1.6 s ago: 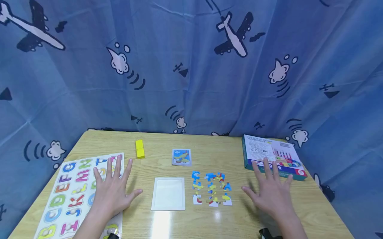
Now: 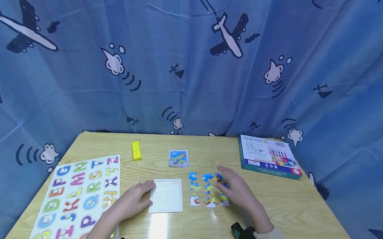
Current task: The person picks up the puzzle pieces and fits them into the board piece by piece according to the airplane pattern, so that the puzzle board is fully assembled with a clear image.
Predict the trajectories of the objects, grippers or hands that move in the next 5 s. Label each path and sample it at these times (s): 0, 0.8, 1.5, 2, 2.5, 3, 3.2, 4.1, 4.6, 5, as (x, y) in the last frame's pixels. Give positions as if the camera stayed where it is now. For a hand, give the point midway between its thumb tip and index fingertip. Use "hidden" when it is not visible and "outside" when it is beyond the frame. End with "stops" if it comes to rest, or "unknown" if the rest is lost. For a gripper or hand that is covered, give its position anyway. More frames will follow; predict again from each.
blue puzzle piece with cloud: (193, 177) (192, 176) (193, 177) (188, 177) (169, 185) (158, 188) stops
right hand: (222, 174) (200, 173) (199, 175) (194, 175) (177, 181) (167, 183) stops

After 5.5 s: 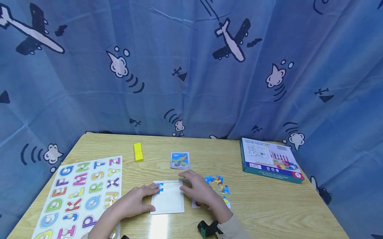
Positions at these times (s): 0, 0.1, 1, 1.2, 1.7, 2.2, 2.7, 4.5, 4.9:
blue sky puzzle piece: (209, 179) (209, 179) (208, 179) (208, 179) (204, 175) (196, 177) (183, 179) (168, 186) (168, 188)
right hand: (186, 180) (193, 178) (215, 178) (215, 178) (211, 174) (202, 176) (189, 178) (173, 185) (173, 187)

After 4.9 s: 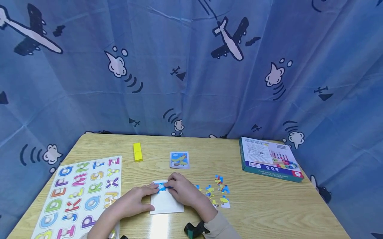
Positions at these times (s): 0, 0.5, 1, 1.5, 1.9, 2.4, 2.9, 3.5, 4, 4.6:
puzzle piece with red airplane tail: (218, 180) (218, 180) (218, 180) (218, 180) (218, 180) (219, 179) (219, 179) (219, 179) (215, 178) (200, 180)
left hand: (164, 197) (173, 194) (173, 195) stops
right hand: (172, 186) (174, 185) (179, 181) (203, 173) (221, 171) (226, 176) (224, 177) (224, 177) (221, 176) (205, 178)

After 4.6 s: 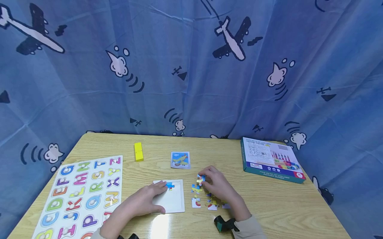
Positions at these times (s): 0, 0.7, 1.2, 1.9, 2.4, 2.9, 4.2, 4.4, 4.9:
puzzle piece with red airplane tail: (200, 180) (181, 188) (176, 187) stops
right hand: (206, 178) (186, 185) (182, 184) (181, 185) (182, 185) (182, 185) (205, 187) stops

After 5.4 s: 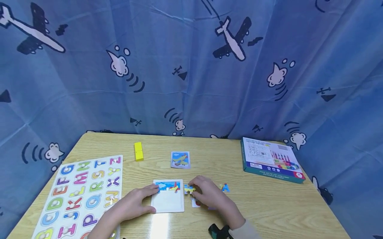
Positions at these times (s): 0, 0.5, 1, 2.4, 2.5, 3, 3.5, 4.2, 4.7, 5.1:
yellow and blue edge puzzle piece: (189, 190) (168, 197) (159, 197) (159, 195) (159, 195) (160, 195) hidden hidden hidden hidden
right hand: (196, 188) (177, 195) (168, 195) (167, 193) (168, 193) (169, 194) (170, 193) (209, 183) (218, 190) (220, 192)

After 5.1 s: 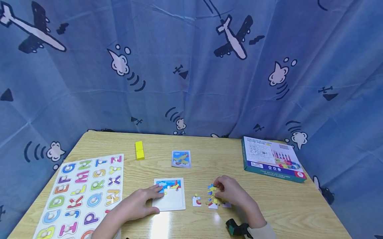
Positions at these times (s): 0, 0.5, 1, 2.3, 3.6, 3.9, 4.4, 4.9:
yellow and blue center puzzle piece: (212, 189) (211, 188) (205, 184) (171, 192) stops
right hand: (220, 191) (219, 189) (213, 183) (179, 189) (177, 191) (177, 191) (179, 190) (203, 185)

